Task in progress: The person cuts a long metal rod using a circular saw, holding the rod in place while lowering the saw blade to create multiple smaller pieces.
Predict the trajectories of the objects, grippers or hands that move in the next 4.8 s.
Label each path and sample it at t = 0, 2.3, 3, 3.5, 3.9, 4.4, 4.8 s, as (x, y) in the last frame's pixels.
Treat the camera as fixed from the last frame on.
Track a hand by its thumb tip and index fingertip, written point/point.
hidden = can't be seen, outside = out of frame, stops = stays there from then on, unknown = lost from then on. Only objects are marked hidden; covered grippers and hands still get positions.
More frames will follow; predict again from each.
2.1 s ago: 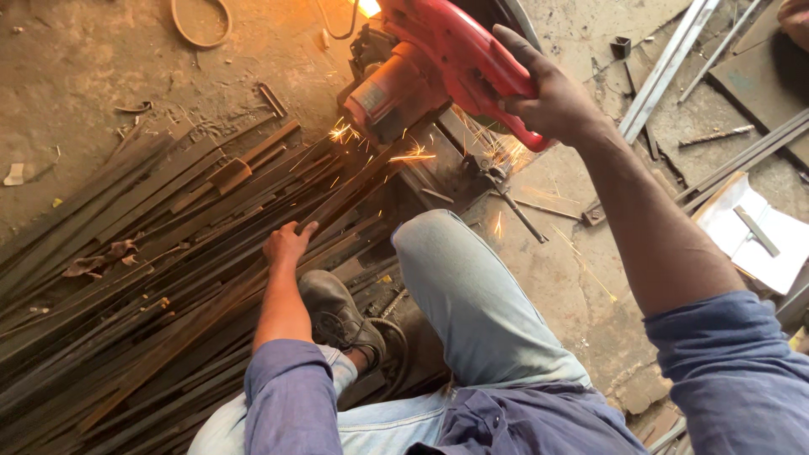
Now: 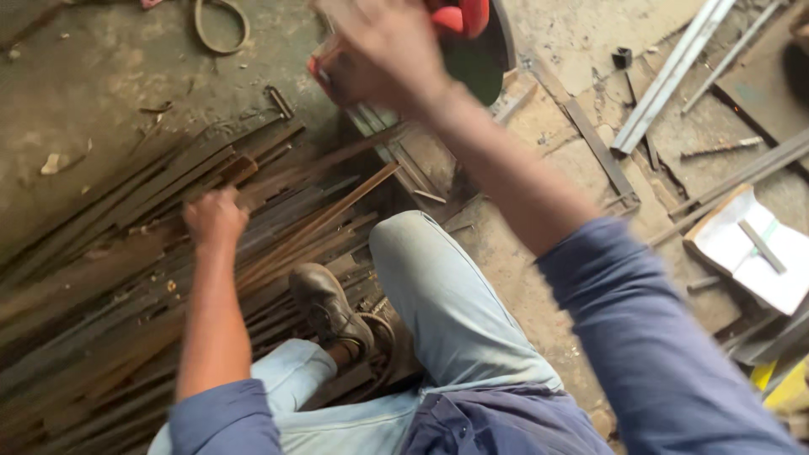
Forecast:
red circular chop saw: (442, 38) (414, 58) (445, 75) stops
long rusty metal rod: (190, 219) (260, 276) (261, 268) stops
left hand: (248, 207)/(231, 195) (313, 235)/(298, 243) (306, 240)/(293, 228) (306, 236)/(292, 225) stops
right hand: (341, 57)/(335, 15) (445, 42)/(452, 32) (497, 104)/(508, 34) (504, 121)/(505, 49) (509, 127)/(508, 55) (508, 128)/(508, 59) (507, 126)/(511, 54)

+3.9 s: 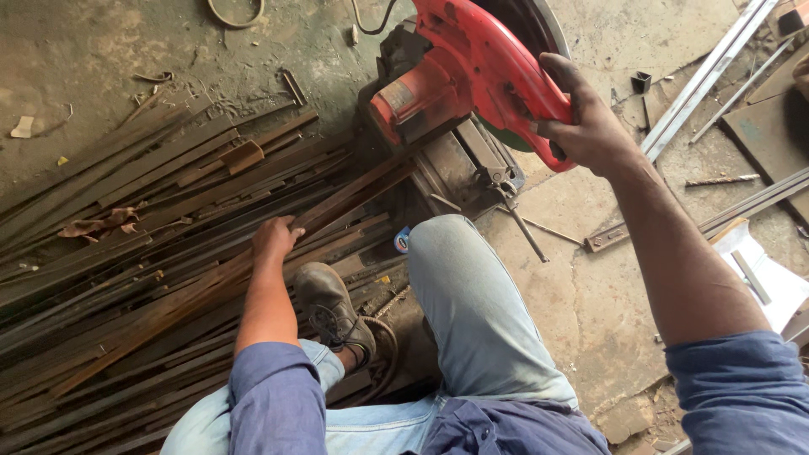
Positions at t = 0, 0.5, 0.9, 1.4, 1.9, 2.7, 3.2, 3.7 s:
red circular chop saw: (480, 68) (481, 70) (478, 70) (478, 73) (475, 68) (477, 68) (476, 55) outside
long rusty metal rod: (255, 257) (257, 258) (257, 258) (263, 260) (263, 256) (261, 257) (257, 260) (200, 228)
left hand: (304, 230)/(290, 217) (306, 231)/(290, 217) (305, 231)/(294, 215) (297, 233)/(298, 227) (297, 232)/(300, 225) (298, 230)/(298, 214) (291, 229)/(295, 217) (232, 216)/(234, 203)
right hand: (536, 128)/(541, 56) (535, 129)/(540, 60) (535, 126)/(543, 54) (540, 123)/(558, 41) (543, 125)/(552, 54) (542, 132)/(554, 54) (536, 55)/(553, 35) (407, 20)/outside

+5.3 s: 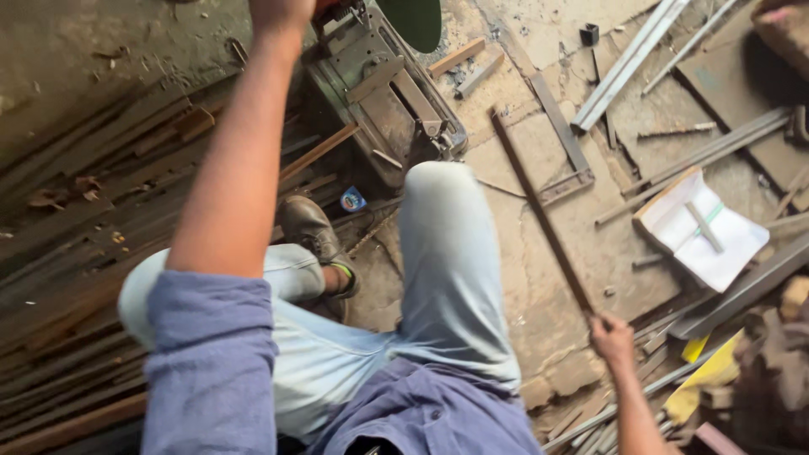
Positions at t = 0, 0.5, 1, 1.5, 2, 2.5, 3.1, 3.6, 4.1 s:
red circular chop saw: hidden hidden (389, 40) (374, 63) (382, 72) (395, 109) (388, 100) (390, 87) (391, 83)
long rusty metal rod: (597, 326) (557, 293) (553, 290) (539, 272) (531, 265) (530, 268) (525, 269) (522, 264) (521, 264)
right hand: (587, 307)/(593, 305) (541, 278)/(542, 286) (538, 273)/(540, 285) (500, 245)/(507, 240) (491, 228)/(496, 234) (488, 229)/(494, 232) stops

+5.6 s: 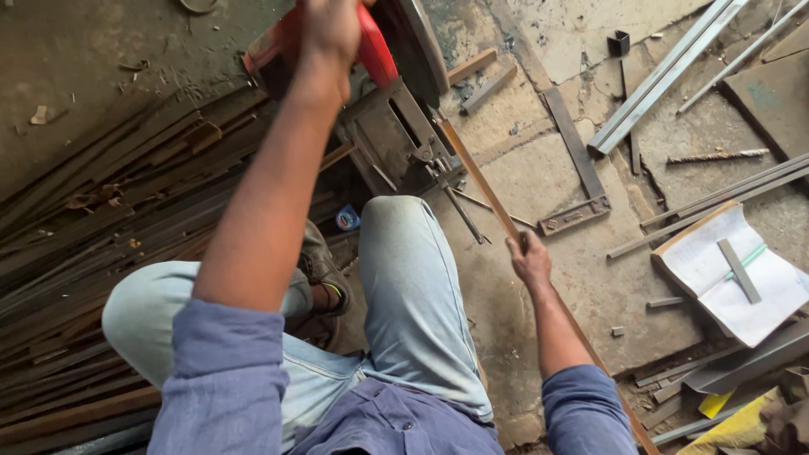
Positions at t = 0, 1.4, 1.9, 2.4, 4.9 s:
red circular chop saw: (360, 44) (353, 31) (352, 29) (349, 30) (351, 62)
long rusty metal rod: (541, 276) (541, 263) (526, 268) (511, 271) (527, 289)
left hand: (350, 5)/outside outside outside outside (338, 19)/outside
right hand: (508, 239)/(519, 235) (517, 229)/(511, 230) (507, 238)/(508, 220) (493, 248)/(497, 229) (506, 271)/(526, 261)

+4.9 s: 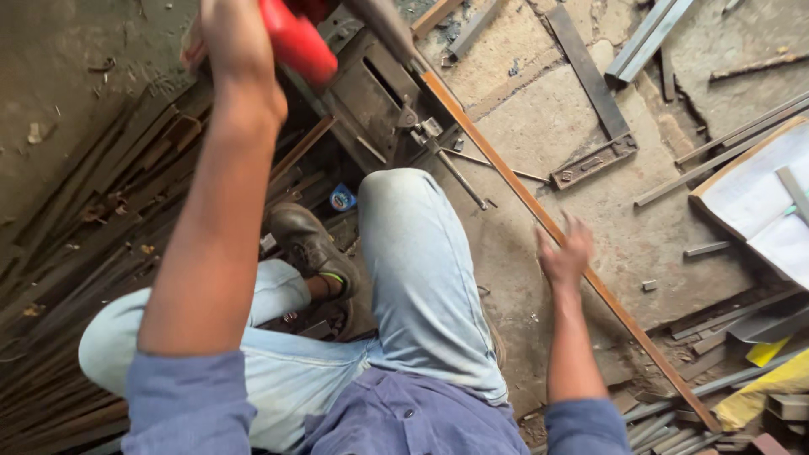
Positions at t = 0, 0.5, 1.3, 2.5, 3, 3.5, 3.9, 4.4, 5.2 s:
red circular chop saw: (303, 32) (316, 51) (335, 44) (335, 42) (338, 37) (339, 27) (337, 18) outside outside
long rusty metal rod: (566, 246) (551, 250) (554, 243) (558, 248) (559, 244) (560, 245) (565, 240) (565, 222) (574, 214)
left hand: outside (359, 70)/(315, 14) (399, 71)/(358, 19) (413, 100)/(381, 55) (419, 98)/(393, 56) (423, 95)/(400, 57) (421, 96)/(391, 54) outside outside
right hand: (539, 229)/(562, 215) (506, 210)/(517, 200) (511, 201)/(524, 190) (511, 201)/(522, 189) (512, 196)/(524, 185) (513, 195)/(525, 182) (515, 190)/(528, 178) (526, 194)/(545, 189) (544, 184)/(537, 190)

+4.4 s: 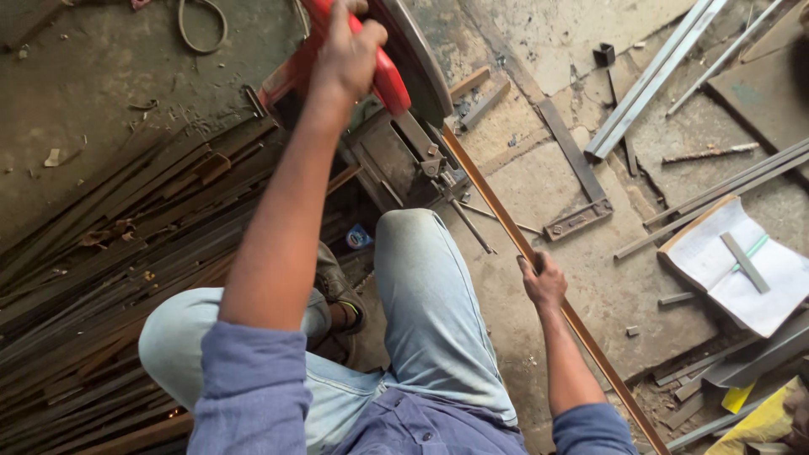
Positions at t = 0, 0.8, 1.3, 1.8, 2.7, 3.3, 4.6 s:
red circular chop saw: (360, 57) (363, 44) (360, 38) (357, 36) (323, 40) (309, 21) (326, 48)
long rusty metal rod: (551, 287) (561, 277) (549, 280) (542, 280) (553, 295) (531, 335) (732, 58)
left hand: (380, 26)/outside outside/(358, 6) outside/(352, 6) (344, 1)/(344, 8) outside (259, 24)/outside (280, 232)/(259, 210)
right hand: (517, 260)/(533, 258) (535, 249)/(528, 254) (520, 258)/(531, 244) (512, 259)/(526, 243) (519, 278)/(534, 255) (537, 339)/(525, 360) (574, 281)/(580, 262)

